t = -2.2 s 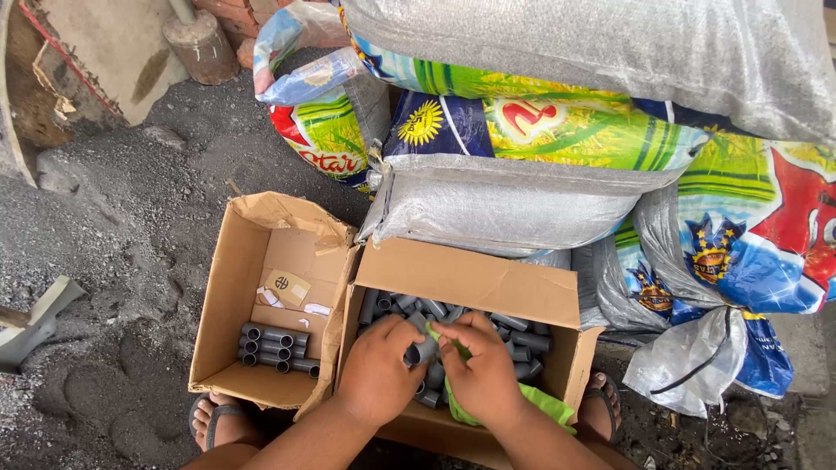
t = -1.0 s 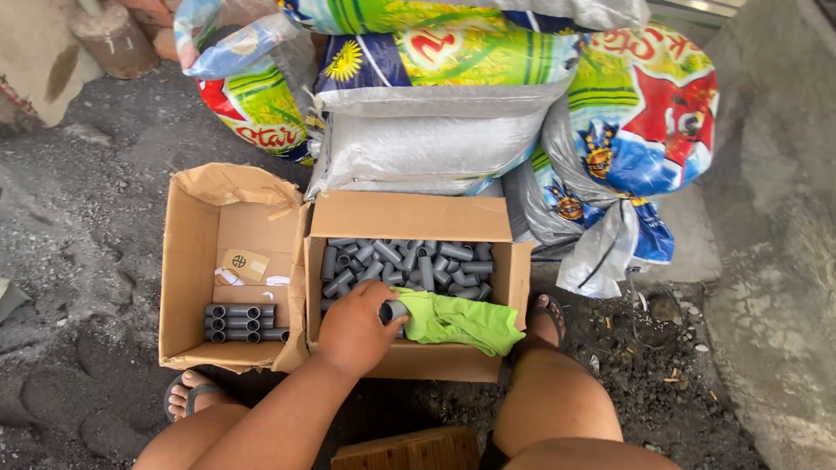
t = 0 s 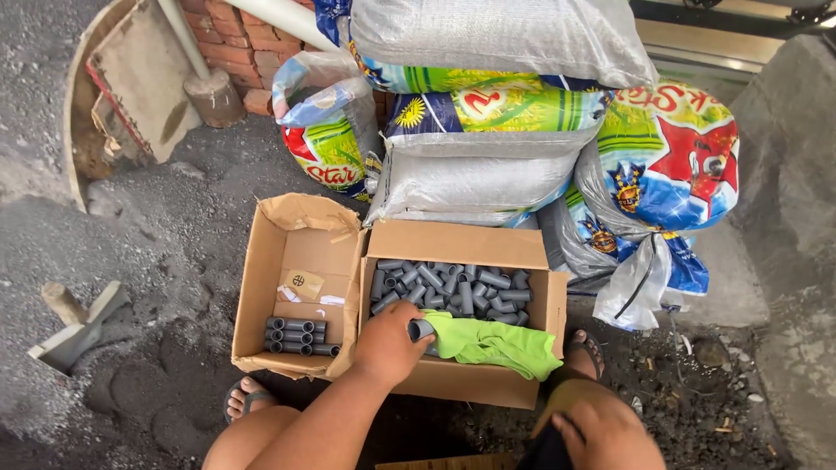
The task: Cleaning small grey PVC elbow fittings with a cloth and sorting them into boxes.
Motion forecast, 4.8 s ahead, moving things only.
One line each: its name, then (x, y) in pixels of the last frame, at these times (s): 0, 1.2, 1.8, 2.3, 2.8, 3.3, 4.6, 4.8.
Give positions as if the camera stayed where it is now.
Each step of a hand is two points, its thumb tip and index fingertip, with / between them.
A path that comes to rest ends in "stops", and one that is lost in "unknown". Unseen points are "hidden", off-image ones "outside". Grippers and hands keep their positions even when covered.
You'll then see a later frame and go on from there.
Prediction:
green cloth: (494, 345) (491, 345) (524, 347) (515, 353) (510, 355) (517, 341) (497, 301) (480, 309)
grey PVC tee fitting: (421, 329) (441, 315) (449, 329) (466, 327) (474, 321) (442, 318) (430, 260) (436, 255)
left hand: (431, 338)/(419, 320) (444, 329)/(434, 310) (462, 346)/(442, 318) (385, 440)/(374, 439) (354, 392)/(352, 384) (453, 325)/(446, 298) (431, 273)/(421, 248) (438, 267)/(426, 248)
right hand: (557, 408)/(566, 408) (455, 302)/(446, 296) (455, 301)/(449, 316) (473, 295)/(467, 320) (480, 291)/(474, 315) (455, 290)/(447, 302) (441, 265)/(436, 258) (460, 259)/(458, 253)

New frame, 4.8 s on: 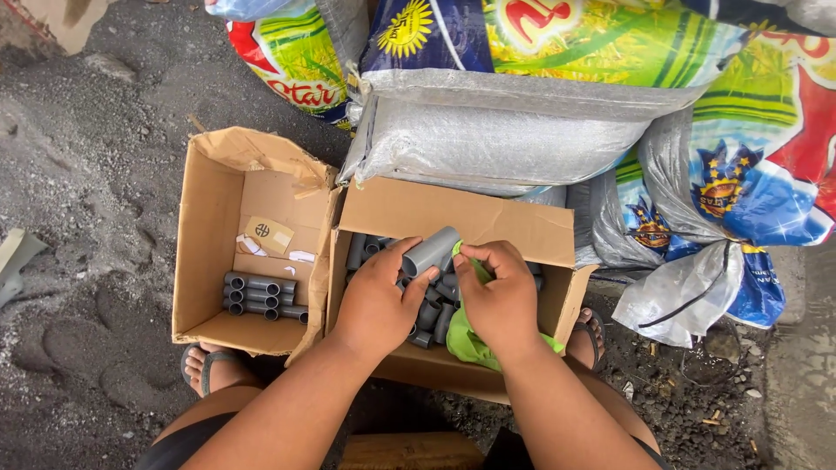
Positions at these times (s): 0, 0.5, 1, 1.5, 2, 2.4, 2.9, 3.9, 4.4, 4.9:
green cloth: (481, 337) (506, 339) (492, 339) (474, 342) (478, 347) (484, 341) (476, 341) (525, 344) (529, 346) (505, 341)
left hand: (430, 272)/(417, 239) (428, 270)/(420, 234) (431, 279)/(423, 240) (436, 285)/(427, 242) (428, 287)/(425, 242) (424, 288)/(420, 244) (428, 289)/(423, 252) (413, 295)/(423, 255) (423, 295)/(425, 255) (429, 288)/(432, 254)
right hand: (462, 262)/(461, 254) (450, 272)/(447, 264) (458, 265)/(454, 255) (451, 272)/(447, 256) (447, 272)/(446, 259) (441, 272)/(437, 258) (463, 258)/(457, 246) (426, 289)/(421, 276) (433, 283)/(427, 267) (451, 269)/(447, 254)

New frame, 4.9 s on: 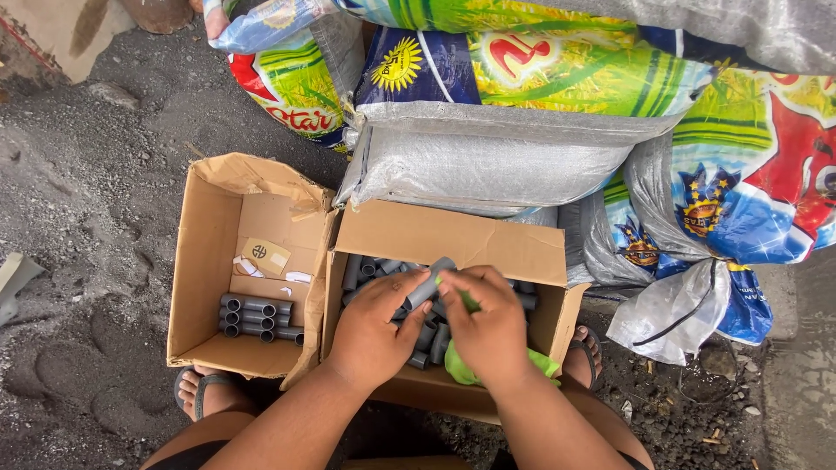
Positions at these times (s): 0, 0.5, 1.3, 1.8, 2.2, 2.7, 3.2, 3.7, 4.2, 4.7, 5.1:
green cloth: (499, 358) (476, 360) (497, 363) (503, 365) (502, 363) (482, 362) (498, 365) (480, 368) (481, 365) (480, 365) (472, 366)
grey PVC tee fitting: (430, 283) (422, 286) (421, 298) (416, 301) (417, 294) (420, 291) (423, 303) stops
left hand: (423, 305)/(426, 272) (414, 302)/(419, 273) (405, 316)/(421, 293) (403, 317)/(420, 294) (396, 313)/(420, 307) (398, 312)/(416, 313) (406, 317)/(417, 327) (410, 326)/(415, 339) (398, 322)/(410, 327) (410, 327)/(416, 336) (402, 320)/(411, 330)
right hand: (445, 287)/(441, 272) (451, 279)/(447, 268) (440, 297)/(438, 283) (439, 299)/(433, 287) (437, 300)/(430, 289) (446, 293)/(437, 282) (438, 301)/(427, 289) (440, 298)/(431, 289) (446, 299)/(437, 292) (446, 294)/(437, 288) (450, 295)/(443, 287)

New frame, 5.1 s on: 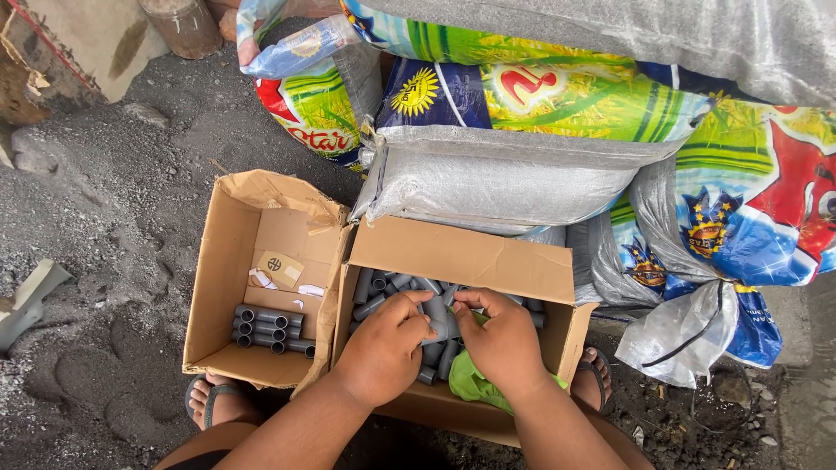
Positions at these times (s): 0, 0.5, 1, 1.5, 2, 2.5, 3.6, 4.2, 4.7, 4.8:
green cloth: (481, 379) (525, 380) (525, 380) (502, 376) (506, 378) (518, 378) (493, 367) (494, 370) stops
grey PVC tee fitting: (439, 319) (426, 321) (422, 312) (423, 306) (414, 307) (426, 306) stops
left hand: (413, 332)/(422, 341) (429, 334)/(428, 310) (432, 324)/(421, 296) (428, 313)/(420, 291) (406, 295)/(393, 302) (412, 294)/(421, 307) (434, 314)/(426, 308) (436, 314)/(432, 295) stops
right hand: (460, 308)/(453, 300) (443, 317)/(437, 302) (442, 317)/(435, 301) (453, 305)/(446, 290) (442, 310)/(439, 291) (446, 313)/(446, 292) (458, 304)/(452, 289) (455, 310)/(451, 288) (463, 308)/(454, 292) (463, 307)/(454, 291)

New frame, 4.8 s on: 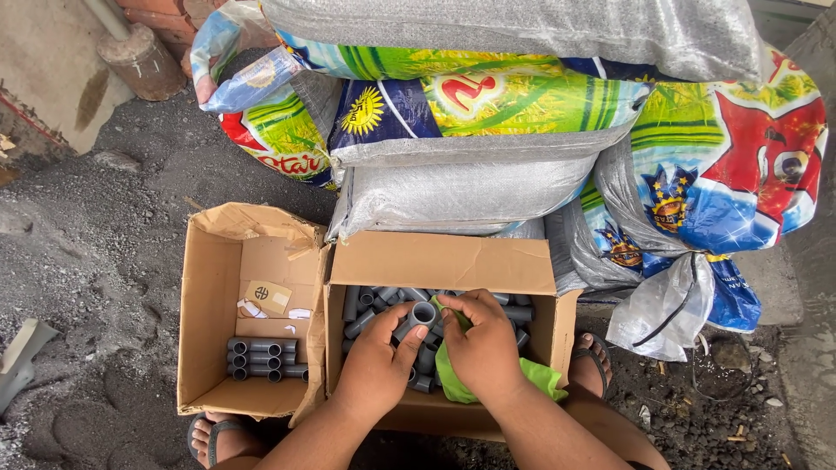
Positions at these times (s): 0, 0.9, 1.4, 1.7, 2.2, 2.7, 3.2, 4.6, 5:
green cloth: (490, 375) (521, 376) (521, 375) (523, 375) (527, 375) (524, 375) (525, 375) (517, 377) (509, 376)
grey PVC tee fitting: (417, 320) (408, 320) (405, 321) (404, 318) (412, 314) (408, 316) (410, 329) (391, 330) (381, 329)
left hand: (419, 328)/(413, 304) (404, 314)/(412, 310) (395, 312)/(418, 310) (404, 315)/(412, 302) (409, 313)/(408, 291) (406, 317)/(400, 292) (403, 310)/(404, 297) (376, 316)/(402, 309) (355, 317)/(394, 326)
right hand: (448, 314)/(437, 299) (418, 334)/(410, 323) (410, 348)/(400, 347) (418, 339)/(408, 332) (418, 333)/(412, 328) (412, 347)/(407, 347) (421, 323)/(418, 319) (408, 341)/(404, 336) (418, 326)/(421, 319)

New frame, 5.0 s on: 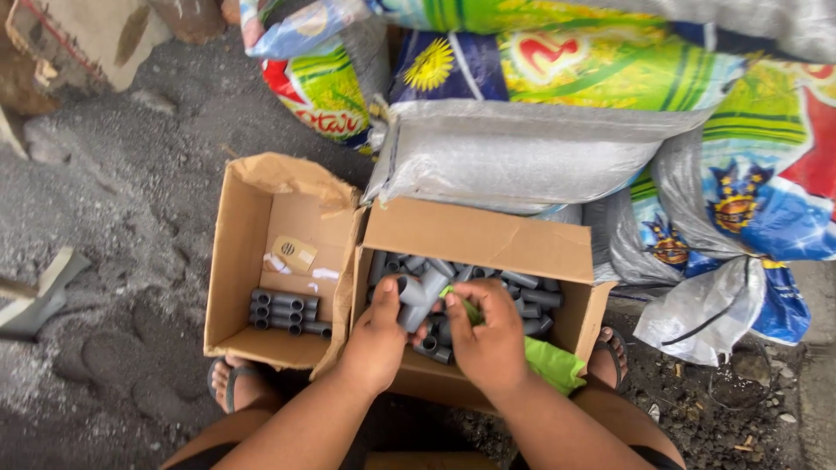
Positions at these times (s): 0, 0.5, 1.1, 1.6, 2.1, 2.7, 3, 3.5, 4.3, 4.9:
green cloth: (542, 358) (512, 350) (478, 346) (478, 344) (459, 337) (457, 347) (501, 355) (490, 350) (498, 347) (509, 358)
grey PVC tee fitting: (421, 295) (399, 304) (348, 297) (277, 285) (286, 289) (278, 285) stops
left hand: (390, 281)/(426, 295) (390, 296)/(410, 311) (350, 289)/(353, 284) (283, 293)/(282, 278) (288, 294)/(292, 285) (319, 317)/(316, 315) (426, 307)/(410, 294) (437, 305)/(424, 280) (435, 290)/(434, 275) (431, 318)/(418, 303)
right hand: (452, 297)/(456, 291) (436, 300)/(428, 294) (442, 281)/(439, 279) (379, 320)/(373, 319) (341, 334)/(340, 338) (458, 289)/(459, 282) (526, 295)/(531, 280) (487, 314)/(464, 315) (493, 296)/(481, 285) (472, 315)/(459, 300)

